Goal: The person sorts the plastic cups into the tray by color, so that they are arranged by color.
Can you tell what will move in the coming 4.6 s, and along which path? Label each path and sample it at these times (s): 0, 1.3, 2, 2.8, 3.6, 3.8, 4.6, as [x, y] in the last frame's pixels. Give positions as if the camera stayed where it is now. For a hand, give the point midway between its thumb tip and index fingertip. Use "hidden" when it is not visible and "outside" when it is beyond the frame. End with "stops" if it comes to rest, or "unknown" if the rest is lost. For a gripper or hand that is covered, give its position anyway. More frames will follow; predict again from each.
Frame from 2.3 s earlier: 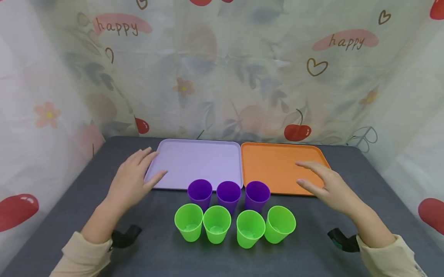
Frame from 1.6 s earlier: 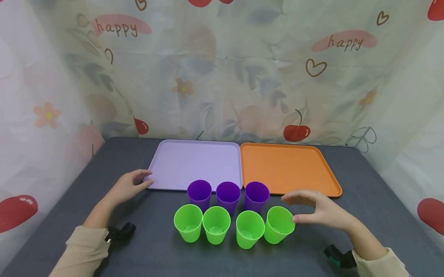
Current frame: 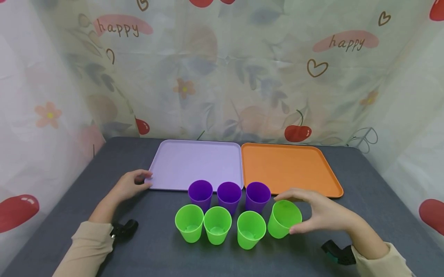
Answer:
green plastic cup: [284, 219] [273, 174] [240, 158] [199, 157] [179, 164] [176, 166] [173, 171]
right hand: [280, 212] [272, 168] [235, 151] [194, 151] [175, 157] [173, 158] [172, 161]

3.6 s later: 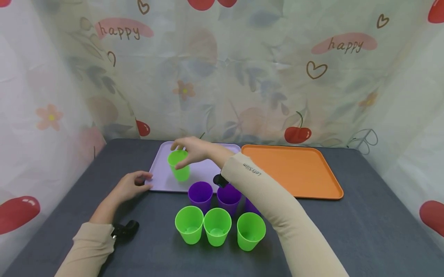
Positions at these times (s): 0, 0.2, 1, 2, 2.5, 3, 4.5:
green plastic cup: [180, 165] [177, 167] [173, 172] stops
right hand: [176, 158] [174, 160] [172, 163] [214, 166] [237, 183] [245, 202] [246, 223]

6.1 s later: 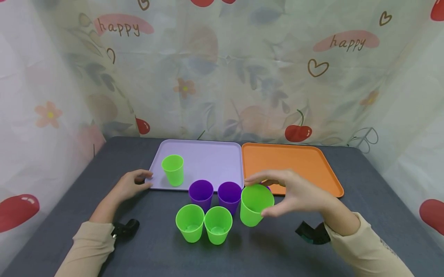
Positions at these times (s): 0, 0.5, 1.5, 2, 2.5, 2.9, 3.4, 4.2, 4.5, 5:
green plastic cup: [256, 205] [252, 189] [231, 162] [222, 159] [216, 158] [210, 160] [205, 162] [198, 166] [197, 168] [195, 169]
right hand: [253, 196] [250, 181] [229, 154] [219, 151] [213, 150] [207, 152] [202, 154] [194, 160] stops

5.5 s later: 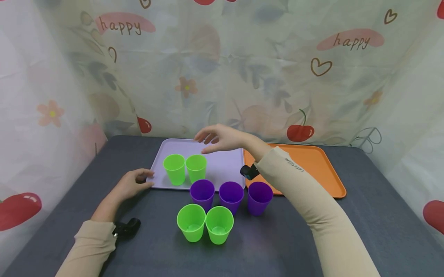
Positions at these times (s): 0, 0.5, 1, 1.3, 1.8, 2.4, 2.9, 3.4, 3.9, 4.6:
green plastic cup: [219, 225] [219, 225] [219, 225] [219, 225] [219, 225] [219, 225] [219, 225] [221, 223] [225, 216] [230, 202]
right hand: [200, 147] [217, 158] [228, 180] [230, 190] [227, 207] [221, 216] [218, 219] [219, 215] [225, 207] [231, 192]

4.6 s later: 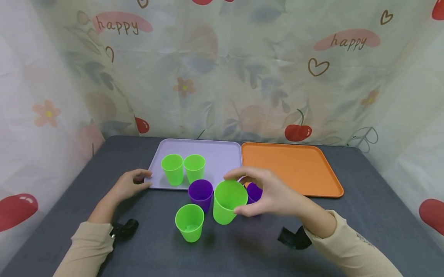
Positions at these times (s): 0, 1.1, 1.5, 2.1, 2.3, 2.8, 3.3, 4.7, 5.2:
green plastic cup: [229, 202] [234, 167] [234, 160] [228, 156] [227, 156] [226, 157] [223, 160] [216, 169] [216, 169]
right hand: [230, 192] [235, 159] [233, 152] [226, 148] [225, 148] [224, 149] [220, 152] [212, 161] [212, 161]

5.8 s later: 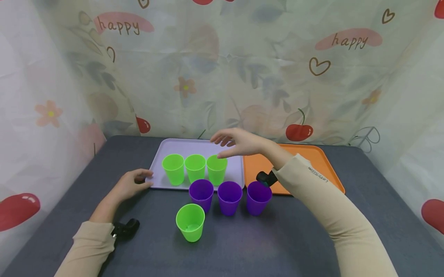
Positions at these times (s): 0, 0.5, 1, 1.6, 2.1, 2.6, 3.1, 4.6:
green plastic cup: [191, 222] [191, 222] [191, 222] [191, 222] [191, 222] [190, 222] [190, 222] [205, 198]
right hand: [215, 149] [221, 158] [218, 181] [206, 203] [196, 213] [189, 217] [188, 217] [207, 190]

